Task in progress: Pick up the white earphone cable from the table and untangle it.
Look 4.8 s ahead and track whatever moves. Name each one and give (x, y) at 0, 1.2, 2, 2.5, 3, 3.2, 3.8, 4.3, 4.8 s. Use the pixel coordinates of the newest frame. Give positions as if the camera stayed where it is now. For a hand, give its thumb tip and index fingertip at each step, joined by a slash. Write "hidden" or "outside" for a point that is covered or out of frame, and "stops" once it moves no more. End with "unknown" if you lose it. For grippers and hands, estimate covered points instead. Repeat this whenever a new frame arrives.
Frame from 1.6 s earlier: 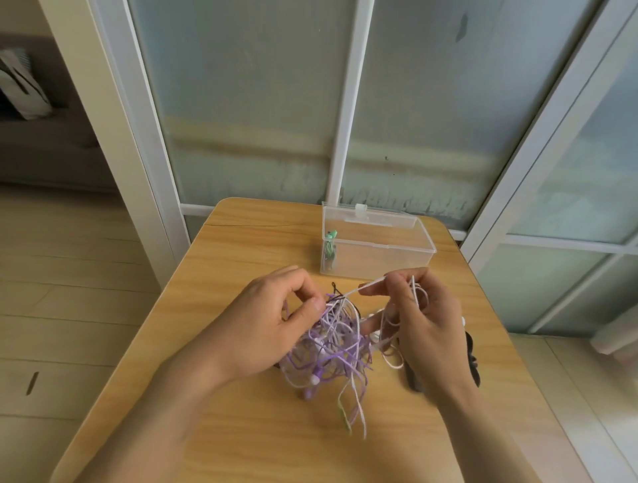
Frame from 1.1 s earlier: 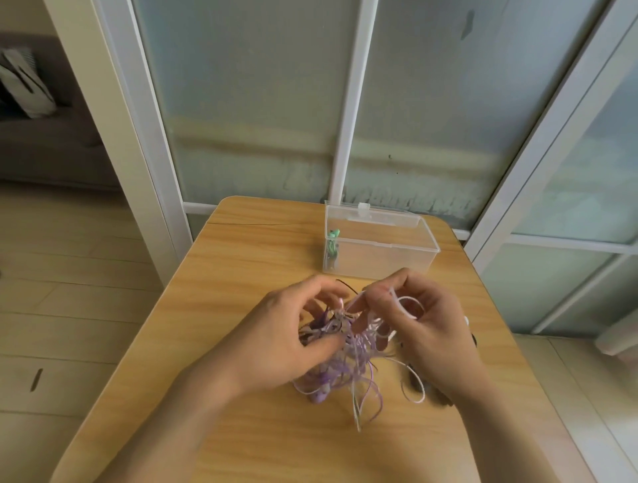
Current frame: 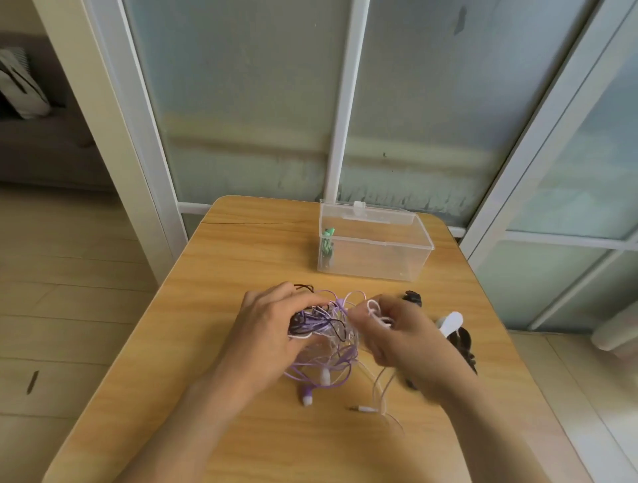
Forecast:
white earphone cable: (379, 319) (395, 316) (394, 306) (400, 307) (412, 304) (408, 304) (391, 310) (367, 323) (369, 321)
tangled bundle of purple, white and black earphones: (323, 339) (324, 338) (322, 349) (331, 355) (340, 362) (336, 360) (333, 366) stops
left hand: (324, 339)/(335, 299) (316, 320)/(321, 300) (319, 312)/(332, 290) (337, 329)/(340, 310) (351, 344)/(357, 322) (333, 328)/(342, 325) (341, 324)/(346, 327) (334, 322)/(335, 329) (328, 321)/(334, 329)
right hand: (350, 308)/(358, 327) (358, 294)/(353, 294) (369, 285)/(358, 296) (384, 281)/(366, 292) (418, 270)/(402, 279) (406, 274)/(391, 282) (369, 281)/(357, 296) (344, 313)/(336, 305) (350, 315)/(347, 311)

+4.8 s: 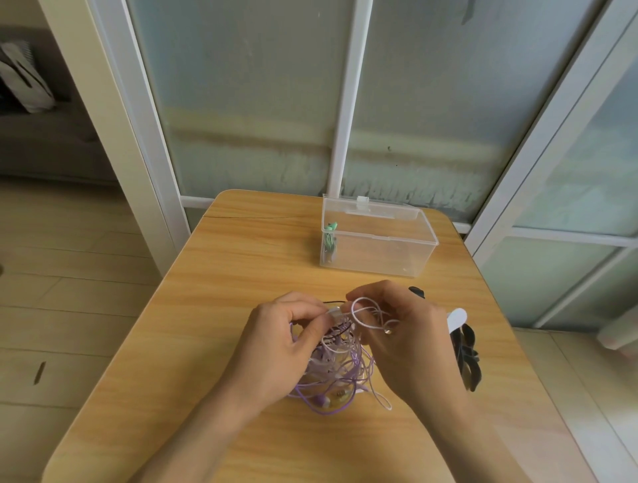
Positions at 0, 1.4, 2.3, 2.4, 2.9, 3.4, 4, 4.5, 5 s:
white earphone cable: (371, 317) (385, 320) (393, 326) (387, 329) (388, 333) (408, 311) (386, 313) (395, 313) (397, 322)
tangled bundle of purple, white and black earphones: (332, 361) (317, 319) (330, 356) (331, 357) (333, 358) (338, 354) (336, 356) (333, 348) (326, 332)
left hand: (329, 316)/(335, 324) (338, 327)/(337, 315) (344, 361)/(341, 332) (349, 363)/(342, 339) (343, 339)/(346, 339) (338, 358)/(333, 346) (329, 329)/(340, 326) (335, 336)/(328, 331) (322, 324)/(322, 324)
right hand: (351, 310)/(348, 306) (354, 300)/(341, 320) (364, 331)/(386, 303) (361, 341)/(377, 316) (362, 341)/(363, 334) (389, 287)/(403, 296) (356, 313)/(370, 300) (362, 304)/(381, 305) (371, 331)/(392, 324)

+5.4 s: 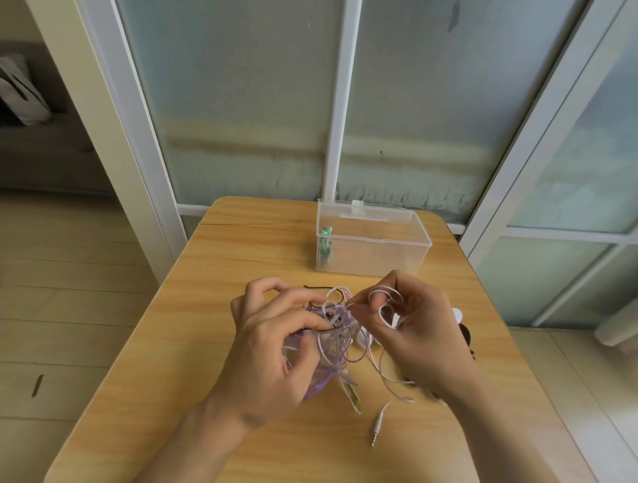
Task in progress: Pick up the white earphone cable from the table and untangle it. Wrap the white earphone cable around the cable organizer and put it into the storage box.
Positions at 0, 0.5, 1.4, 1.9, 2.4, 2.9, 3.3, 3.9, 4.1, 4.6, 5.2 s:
white earphone cable: (385, 314) (397, 306) (390, 314) (390, 313) (424, 321) (442, 330) (399, 314) (464, 413) (468, 433) (375, 402) (353, 338)
tangled bundle of purple, white and black earphones: (325, 344) (326, 346) (319, 352) (322, 358) (278, 349) (275, 317) (271, 312) (257, 315) stops
left hand: (312, 336)/(330, 332) (338, 335)/(334, 329) (328, 324)/(321, 323) (337, 329)/(336, 306) (262, 276)/(276, 282) (251, 284)/(242, 276) (254, 304)/(259, 319) outside/(408, 445) (390, 438)/(383, 437) (321, 342)/(323, 366) (319, 344)/(322, 368)
right hand: (354, 309)/(375, 315) (369, 286)/(398, 298) (365, 300)/(375, 308) (354, 299)/(374, 306) (407, 273)/(437, 287) (402, 297)/(427, 313) (384, 305)/(376, 286) (386, 293)/(368, 308) (389, 321)/(389, 339) (371, 308)/(364, 281) (337, 324)/(341, 345)

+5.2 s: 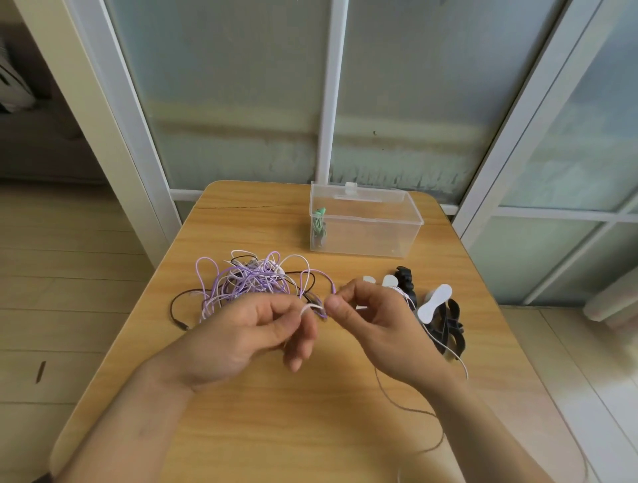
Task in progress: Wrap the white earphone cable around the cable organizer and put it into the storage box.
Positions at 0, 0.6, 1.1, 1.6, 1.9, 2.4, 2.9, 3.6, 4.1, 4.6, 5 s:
white earphone cable: (344, 309) (277, 352) (318, 285) (323, 251) (327, 221) (349, 174) (296, 281) (291, 321) (301, 319) (321, 332) (315, 306)
left hand: (311, 314)/(315, 337) (287, 292)/(295, 282) (253, 270)/(248, 285) (162, 250)/(156, 263) (203, 253)/(192, 263) (222, 258)/(216, 268) (278, 277)/(268, 303) (290, 282)/(300, 266) (299, 294)/(308, 285) (321, 327)/(334, 343) (307, 311)/(311, 321)
right hand: (329, 297)/(333, 317) (276, 380)/(277, 393) (355, 303)/(365, 317) (486, 234)/(458, 281) (459, 187)/(434, 206) (458, 111)/(463, 97) (354, 231)/(346, 222) (283, 335)/(288, 341) (309, 344)/(317, 360) (333, 323)/(333, 328) (333, 302)/(337, 318)

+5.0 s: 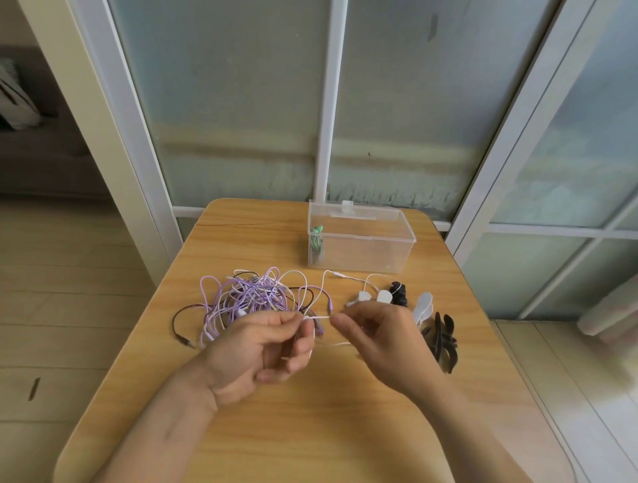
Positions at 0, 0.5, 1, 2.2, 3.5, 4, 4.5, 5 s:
white earphone cable: (313, 321) (293, 313) (308, 313) (253, 299) (286, 328) (273, 297) (312, 326) (280, 293)
left hand: (305, 326)/(309, 335) (294, 301)/(311, 304) (300, 299)/(301, 319) (238, 268)/(226, 305) (282, 302)/(269, 324) (263, 285)/(283, 284) (314, 323)/(319, 346) (254, 272)/(265, 288)
right hand: (329, 317)/(334, 332) (300, 347)/(305, 363) (327, 325)/(329, 344) (393, 278)/(397, 282) (373, 291)/(367, 280) (293, 345)/(288, 363) (311, 332)/(321, 357) (339, 320)/(335, 342)

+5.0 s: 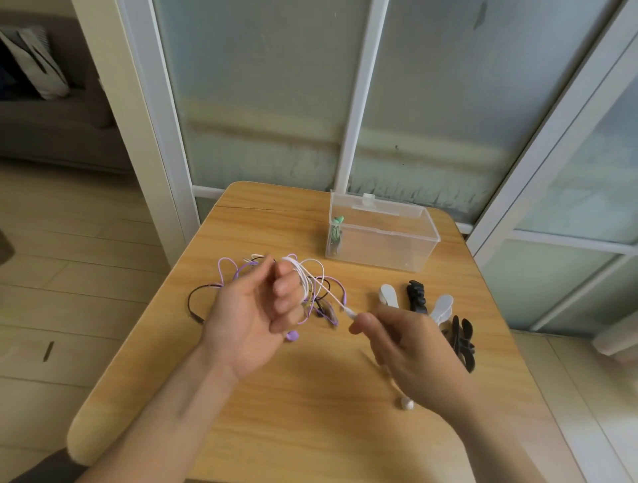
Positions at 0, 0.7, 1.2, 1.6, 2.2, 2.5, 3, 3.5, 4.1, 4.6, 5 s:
white earphone cable: (302, 281) (320, 314) (294, 265) (259, 251) (263, 260) (273, 257) (327, 299) (313, 281) (332, 327) (327, 332) (355, 319)
white cable organizer clip: hidden (392, 370) (394, 376) (378, 407) stops
left hand: (277, 256)/(287, 274) (337, 321)/(322, 335) (287, 255)/(287, 281) (248, 241)/(254, 266) (248, 233)/(257, 249) (259, 256)/(284, 240) (321, 287)/(318, 320) (325, 293)/(333, 287) (345, 301)/(349, 337) (323, 318)/(324, 332) (345, 319)/(352, 310)
right hand: (360, 313)/(353, 336) (374, 313)/(383, 319) (374, 331)/(383, 322) (430, 282)/(430, 292) (399, 300)/(401, 332) (361, 358)/(373, 377) (397, 300)/(391, 311) (320, 331)/(310, 315) (344, 315)/(333, 309) (324, 333)/(322, 326) (362, 313)/(357, 320)

